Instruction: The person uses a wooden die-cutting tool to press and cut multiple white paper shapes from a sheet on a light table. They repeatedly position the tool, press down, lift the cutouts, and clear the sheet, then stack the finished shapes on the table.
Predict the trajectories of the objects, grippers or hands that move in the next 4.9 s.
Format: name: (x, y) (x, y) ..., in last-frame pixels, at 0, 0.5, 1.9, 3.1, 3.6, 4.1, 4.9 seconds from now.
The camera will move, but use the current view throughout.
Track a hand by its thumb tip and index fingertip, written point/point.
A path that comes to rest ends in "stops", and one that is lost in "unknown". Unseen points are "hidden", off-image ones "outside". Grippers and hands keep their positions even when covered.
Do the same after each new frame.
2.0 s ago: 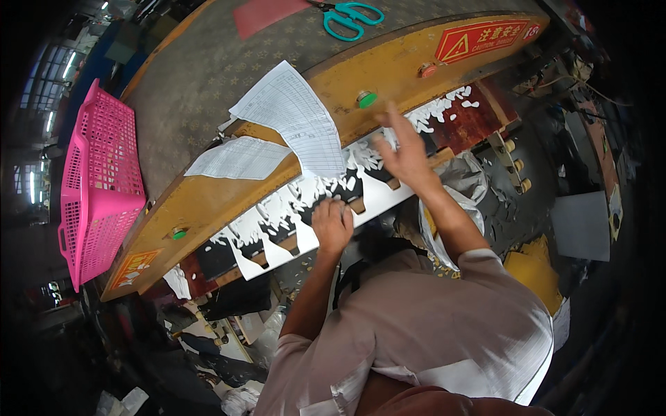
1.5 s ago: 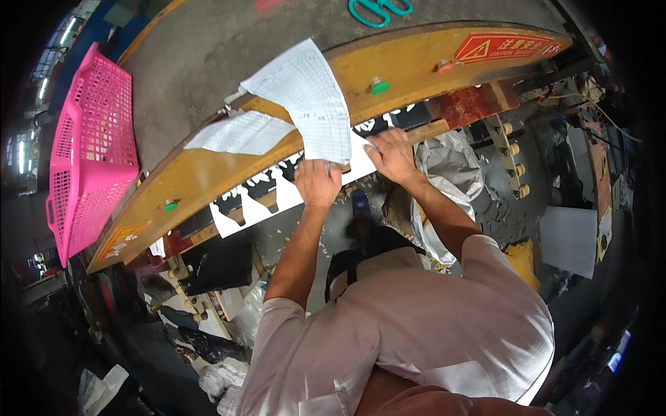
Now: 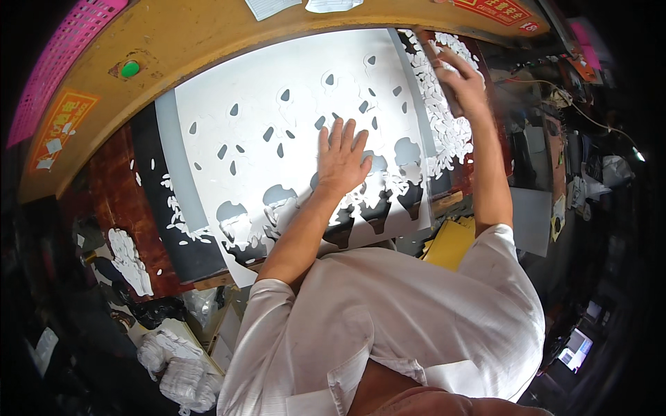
wooden cutting die: (450, 88) (453, 121) (439, 123) stops
white paper cutouts: hidden hidden (218, 196) (238, 204) (310, 2) (282, 189) (270, 164)
left hand: (369, 159)/(364, 133) (359, 155)/(355, 131) (219, 223)/(225, 228) (224, 219)/(237, 209) (224, 226)/(211, 222) (253, 197)/(258, 201) (283, 204)/(261, 186)
right hand: (438, 69)/(443, 50) (472, 117)/(445, 109) (281, 198)/(267, 186) (253, 220)/(232, 209) outside (303, 204)/(277, 194) (284, 163)/(283, 172)

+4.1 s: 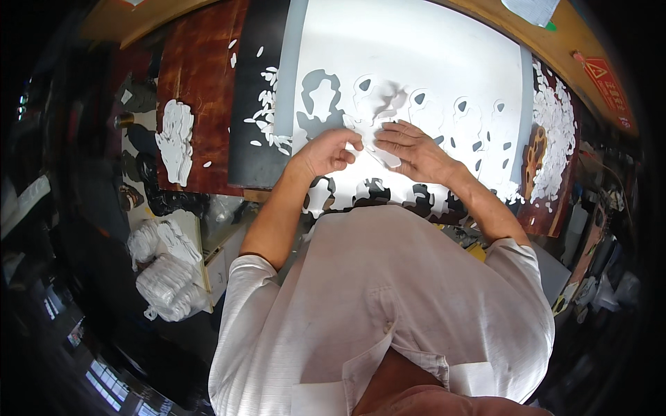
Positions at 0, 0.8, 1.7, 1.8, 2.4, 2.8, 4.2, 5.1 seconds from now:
white paper cutouts: (380, 140) (380, 113) (362, 128) (368, 126) (462, 77) (368, 127) outside (402, 93)
left hand: (355, 134)/(357, 140) (377, 155)/(363, 128) (363, 142)/(363, 134) (363, 142)/(365, 136) (363, 136)/(368, 124) (356, 135)/(358, 125) (352, 131)/(352, 122) (340, 117)/(337, 103)
right hand: (397, 164)/(379, 142) (401, 117)/(392, 126) (371, 160)/(364, 141) (368, 154)/(361, 136) (464, 102)/(466, 92) (382, 166)/(377, 139) outside (446, 65)/(419, 61)

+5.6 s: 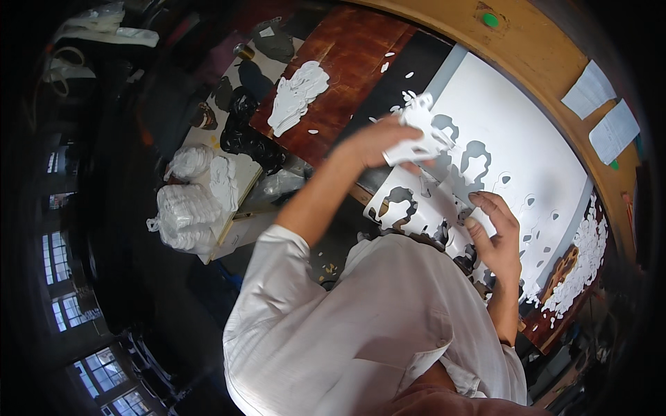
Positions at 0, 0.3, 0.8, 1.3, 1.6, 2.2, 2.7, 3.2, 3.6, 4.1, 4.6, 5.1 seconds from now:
white paper cutouts: (418, 133) (317, 48) (314, 94) hidden hidden hidden hidden hidden hidden hidden hidden hidden
white paper cutouts: hidden hidden hidden (482, 202) (482, 202) (480, 200) (476, 211) (484, 222) (484, 213) (488, 204) (518, 168) (580, 180)
left hand: (418, 135)/(431, 132) (306, 48)/(311, 49) (294, 104)/(289, 106) (445, 200)/(446, 207) (471, 236)/(472, 238) (457, 220)/(465, 217) (444, 226)/(456, 223) (468, 227)/(474, 224) (477, 213)/(473, 211) (487, 191)/(485, 186) (461, 231)/(465, 230) (485, 235)/(486, 229)
right hand: (467, 221)/(470, 199) (470, 226)/(469, 216) (472, 248)/(471, 240) (524, 239)/(526, 226) (489, 236)/(488, 219) (473, 220)/(468, 210) (466, 232)/(467, 230) (488, 248)/(487, 234) (486, 234)/(483, 228) (485, 233)/(484, 227) (534, 169)/(532, 174) (573, 189)/(581, 178)

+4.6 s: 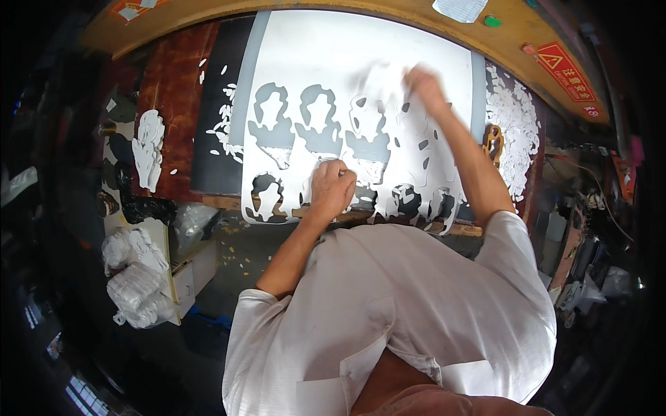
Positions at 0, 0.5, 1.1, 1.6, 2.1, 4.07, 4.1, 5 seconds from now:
white paper cutouts: (383, 85) (465, 60) (428, 122) (426, 123) (411, 136) (414, 142) (414, 141) outside
left hand: (352, 183)/(354, 180) (378, 175)/(375, 168) (398, 131)/(393, 129) (396, 164)/(381, 155) (397, 157)/(388, 157) (392, 156)/(395, 154) (391, 155)/(394, 154) (370, 156)/(372, 151)
right hand: (401, 77)/(403, 84) (460, 73)/(465, 56) (423, 126)/(421, 123) (422, 127)/(420, 122) (414, 147)/(412, 135) (425, 171)/(418, 151) (425, 168)/(418, 149) outside

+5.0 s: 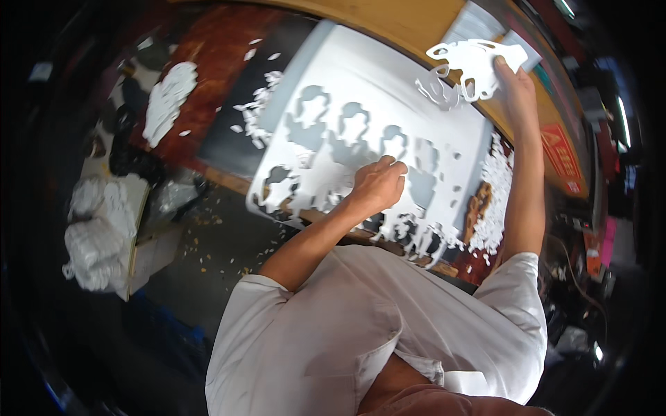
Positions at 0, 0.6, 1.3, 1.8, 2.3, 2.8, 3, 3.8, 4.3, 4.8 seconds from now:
white paper cutouts: (477, 64) (196, 19) (246, 77) (281, 121) (213, 60) (210, 88) (211, 85) hidden hidden hidden
left hand: (398, 179)/(400, 176) (287, 193)/(291, 192) (324, 172)/(329, 168) (178, 81)/(178, 69) (194, 69)/(193, 58) (193, 89)/(193, 79) (195, 86)/(197, 73) (435, 203)/(441, 194) (443, 204)/(442, 187) (423, 150)/(429, 138)
right hand: (498, 57)/(490, 58) (193, 24)/(207, 18) (423, 161)/(418, 160) (274, 108)/(273, 108) (203, 60)/(215, 56) (198, 71)/(197, 68) (242, 64)/(244, 60) (452, 222)/(444, 226) (460, 211)/(448, 202) (456, 206)/(448, 203)

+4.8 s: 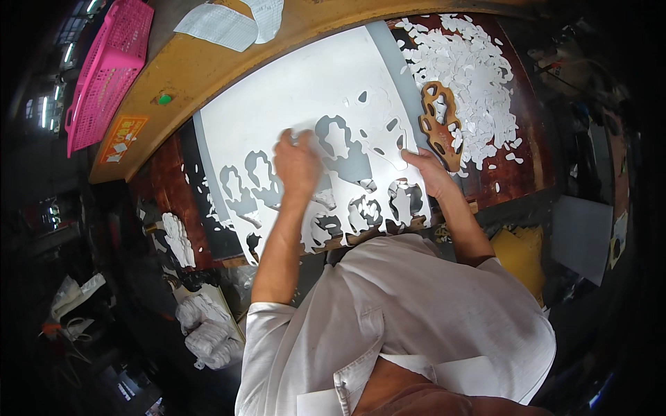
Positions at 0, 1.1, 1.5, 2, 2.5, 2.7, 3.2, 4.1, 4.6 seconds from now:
white paper cutouts: (382, 133) (356, 195) (318, 230) (249, 234) (226, 259) (229, 258) (228, 257) (199, 233) (172, 243)
left hand: (313, 145)/(309, 130) (345, 239)/(360, 226) (292, 255)/(296, 243) (257, 272)/(250, 264) (199, 247)/(190, 236) (206, 245)/(215, 238) (214, 248)/(221, 255) (179, 270)/(179, 260) (177, 258)/(190, 246)
right hand: (403, 150)/(396, 152) (365, 129)/(351, 134) (398, 119)/(390, 120) (252, 228)/(254, 216) (236, 261)/(222, 247) (240, 268)/(223, 257) (215, 249)/(218, 246) (185, 222)/(190, 224) (150, 233)/(156, 236)

